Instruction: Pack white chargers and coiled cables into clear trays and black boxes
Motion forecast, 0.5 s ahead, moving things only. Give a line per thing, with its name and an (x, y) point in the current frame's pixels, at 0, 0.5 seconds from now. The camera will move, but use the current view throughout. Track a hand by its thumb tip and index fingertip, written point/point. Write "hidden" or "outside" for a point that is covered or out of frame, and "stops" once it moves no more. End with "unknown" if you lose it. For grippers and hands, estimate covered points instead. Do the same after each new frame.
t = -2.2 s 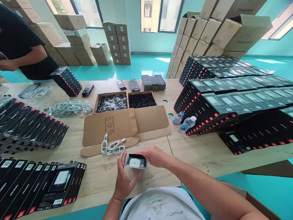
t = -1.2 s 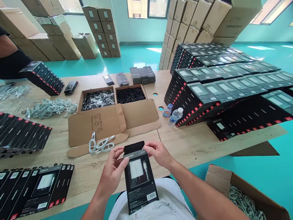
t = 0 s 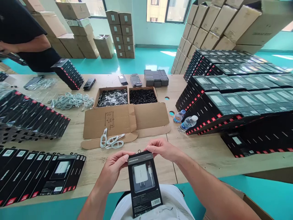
black retail box with window: (144, 184) (93, 177)
clear tray with white charger and cable: (143, 175) (93, 171)
left hand: (129, 155)/(135, 154) (99, 186)/(86, 169)
right hand: (145, 146)/(146, 153) (99, 158)/(103, 155)

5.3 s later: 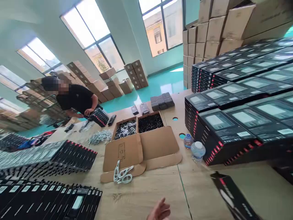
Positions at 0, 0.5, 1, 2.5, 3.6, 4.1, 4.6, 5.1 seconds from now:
black retail box with window: hidden (113, 208) (103, 202) outside (103, 217) stops
clear plastic tray with white charger: hidden (122, 198) hidden (143, 190) (127, 187) (131, 190) (128, 194) (130, 195)
coiled white cable: (125, 172) (125, 172) (125, 172) (125, 172) (129, 187) (132, 185) (130, 190) (131, 192)

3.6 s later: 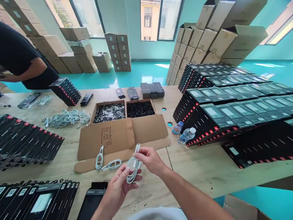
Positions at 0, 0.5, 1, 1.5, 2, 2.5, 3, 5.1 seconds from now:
clear plastic tray with white charger: (132, 167) (138, 169) (136, 174) (135, 175) (136, 174) (136, 175) (137, 175) (134, 173)
coiled white cable: (133, 167) (137, 166) (135, 170) (133, 173) (134, 175) (134, 174) (134, 178) (123, 168)
left hand: (132, 167)/(134, 166) (138, 178)/(138, 177) (138, 176)/(139, 176) (138, 174)/(136, 176) (138, 178)/(137, 181) (134, 177)/(133, 184) (142, 183)/(134, 192) (122, 175)/(122, 178)
right hand: (133, 154)/(135, 159) (141, 154)/(137, 158) (141, 161)/(136, 163) (142, 172)/(141, 179) (147, 158)/(145, 159) (154, 162)/(150, 156) (143, 172)/(145, 175) unknown

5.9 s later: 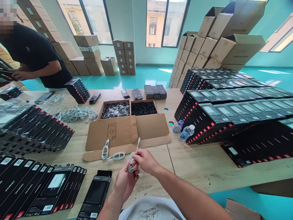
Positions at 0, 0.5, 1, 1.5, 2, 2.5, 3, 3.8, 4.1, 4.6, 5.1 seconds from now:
clear plastic tray with white charger: hidden hidden (139, 161) (138, 150) (135, 148) (138, 149) (136, 151) (133, 154) (135, 156) (133, 153) (132, 154)
coiled white cable: (132, 163) (138, 164) (159, 157) (143, 158) (144, 156) (148, 155) (143, 161) (139, 167) (142, 167) (140, 165) (139, 166)
left hand: (131, 160)/(135, 163) (136, 159)/(141, 165) (136, 159)/(132, 161) (140, 159)/(134, 154) (141, 157)/(136, 152) (143, 157)/(138, 150) (143, 159)/(138, 151) (136, 162)/(132, 147) (141, 161)/(131, 146) (139, 157)/(129, 144) (139, 155)/(130, 144)
right hand: (133, 155)/(132, 159) (135, 152)/(135, 148) (158, 138)/(156, 149) (144, 158)/(145, 160) (145, 157)/(145, 160) (154, 141)/(147, 142) (149, 152)/(144, 146) (144, 160)/(140, 148) (149, 149)/(149, 150) (147, 146)/(144, 138) (138, 146)/(138, 143)

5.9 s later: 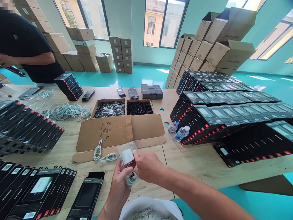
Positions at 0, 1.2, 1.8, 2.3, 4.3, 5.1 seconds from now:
black retail box with window: (87, 196) (87, 196) (87, 196) (87, 196) (92, 188) (118, 170)
clear plastic tray with white charger: (129, 161) (120, 153) (122, 154) (123, 157) (145, 162) (136, 148)
coiled white cable: (132, 177) (128, 165) (131, 166) (129, 169) (143, 174) (130, 155)
left hand: (134, 165)/(128, 150) (126, 157)/(121, 144) (129, 158)/(122, 145) (126, 163)/(125, 147) (101, 183)/(90, 175) (121, 174)/(119, 151)
right hand: (135, 164)/(133, 152) (136, 155)/(131, 153) (135, 150)/(134, 152) (134, 154)/(133, 155) (150, 149)/(149, 146) (147, 143)/(148, 137)

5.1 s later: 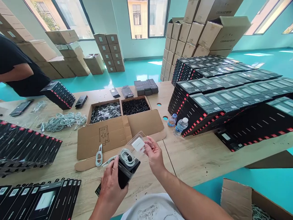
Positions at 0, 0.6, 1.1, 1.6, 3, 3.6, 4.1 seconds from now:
black retail box with window: (120, 175) (126, 170) (130, 166) (139, 180) (133, 193) (131, 193) (112, 178)
clear plastic tray with white charger: (134, 150) (132, 159) (130, 167) (139, 174) (132, 187) (134, 189) (113, 175)
coiled white cable: (128, 159) hidden hidden (145, 173) (138, 183) (140, 183) (120, 173)
right hand: (145, 144)/(146, 137) (137, 161)/(132, 152) (138, 160)/(128, 162) (143, 149)/(143, 148) (136, 162)/(132, 165) (136, 167)/(132, 167) (117, 162)/(117, 156)

